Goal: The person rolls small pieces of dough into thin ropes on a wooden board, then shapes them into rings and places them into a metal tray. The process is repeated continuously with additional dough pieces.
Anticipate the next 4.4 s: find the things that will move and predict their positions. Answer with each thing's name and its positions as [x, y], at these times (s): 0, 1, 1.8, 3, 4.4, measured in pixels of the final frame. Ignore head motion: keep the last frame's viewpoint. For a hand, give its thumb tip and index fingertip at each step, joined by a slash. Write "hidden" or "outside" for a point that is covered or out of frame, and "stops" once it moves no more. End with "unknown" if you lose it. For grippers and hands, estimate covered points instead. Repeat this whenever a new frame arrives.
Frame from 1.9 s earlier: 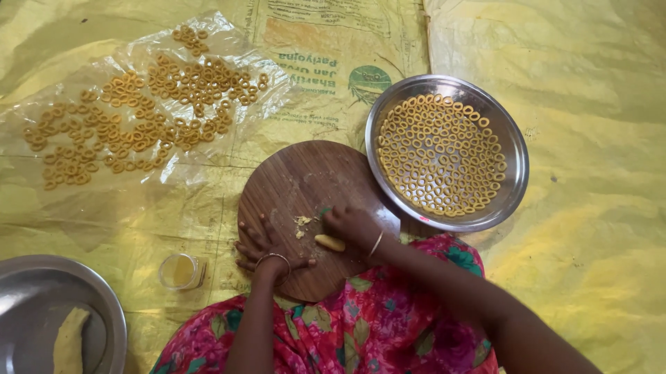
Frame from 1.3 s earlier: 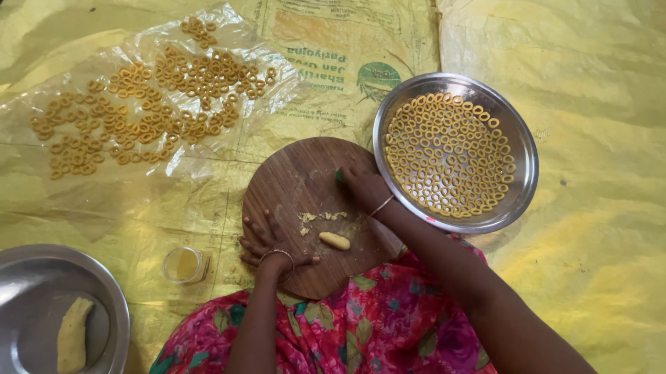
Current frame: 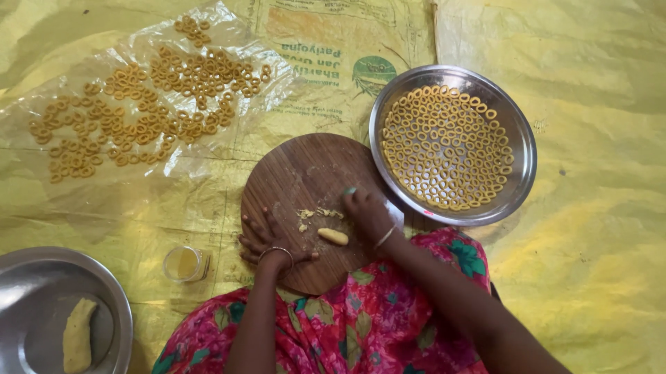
green jar lid: [351, 193] [353, 212] [343, 215] hidden [306, 205]
small yellow dough roll: [333, 236] [333, 236] hidden [276, 226] [277, 230]
bunch of dough scraps: [317, 215] [317, 215] [317, 215] [315, 216] [307, 231]
left hand: [318, 256]/[261, 209] [317, 256]/[261, 209] [325, 242]/[325, 215] [281, 221]/[282, 219] [287, 225]/[282, 226]
right hand: [357, 214]/[349, 198] [362, 225]/[357, 209] [350, 228]/[349, 213] [342, 201]/[340, 187] [318, 208]/[317, 195]

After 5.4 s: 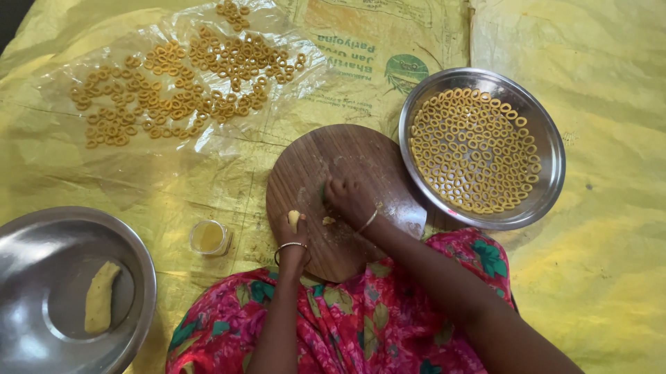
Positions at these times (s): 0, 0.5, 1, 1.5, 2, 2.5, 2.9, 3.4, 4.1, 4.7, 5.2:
green jar lid: [325, 191] [320, 197] [325, 193] [334, 191] [345, 196] [365, 214] [370, 205] [367, 215] [352, 188] [241, 208] [241, 208]
small yellow dough roll: [293, 219] [295, 218] [296, 219] [297, 219] [294, 218] [296, 219] [297, 218] [299, 216] [306, 219] [320, 212] [350, 217]
bunch of dough scraps: [329, 220] [329, 220] [329, 220] [329, 220] [329, 220] [336, 223] [343, 221] [338, 221] [351, 222] hidden hidden
left hand: [304, 217]/[298, 215] [305, 216]/[299, 214] [305, 216]/[300, 214] [306, 218]/[300, 216] [305, 215]/[301, 213] [305, 213]/[302, 215] [306, 215]/[303, 217] [307, 212]/[302, 213] [309, 212]/[305, 205] [300, 205]/[314, 199] [342, 226]/[338, 210]
right hand: [333, 205]/[329, 185] [333, 207]/[325, 191] [336, 204]/[329, 188] [343, 204]/[339, 190] [352, 213]/[352, 194] [361, 224]/[362, 204] [377, 217]/[377, 200] [368, 225]/[370, 208] [355, 195]/[356, 182] [324, 217]/[322, 192] [371, 225]/[363, 210]

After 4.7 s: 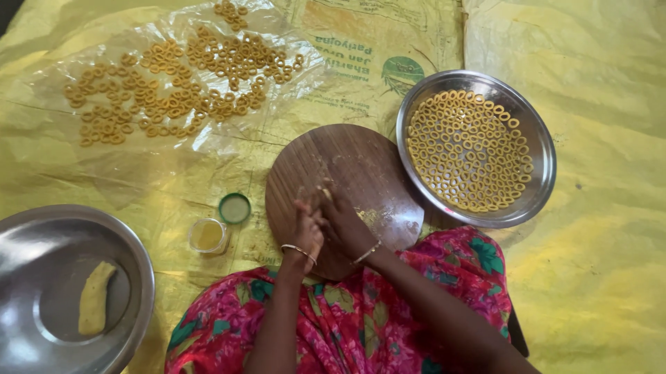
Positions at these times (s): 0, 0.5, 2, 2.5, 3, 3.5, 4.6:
small yellow dough roll: [317, 211] [347, 216] hidden [345, 200] [361, 207] [375, 214] [358, 190]
left hand: [298, 203]/[311, 197] [339, 225]/[334, 209] [298, 203]/[295, 198] [322, 216]/[300, 197] [351, 215]/[325, 185] [324, 230]/[286, 199] [322, 229]/[283, 197]
right hand: [322, 216]/[320, 191] [368, 224]/[361, 209] [323, 156]/[331, 127] [353, 211]/[348, 205] [356, 193]/[363, 166] [376, 225]/[379, 196] [316, 192]/[314, 163]

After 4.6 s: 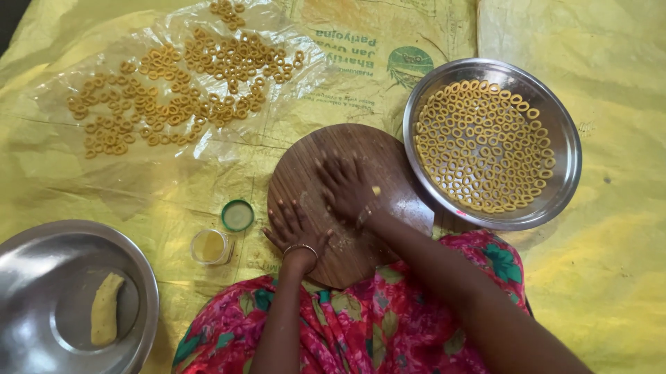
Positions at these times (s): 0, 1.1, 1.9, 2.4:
small yellow dough roll: [366, 191] [380, 197] stops
left hand: [332, 231]/[291, 201] [346, 243]/[337, 216] [351, 244]/[336, 214] [336, 235]/[331, 222]
right hand: [324, 195]/[319, 166] [393, 185]/[390, 175] [391, 185]/[385, 177] [387, 185]/[382, 176]

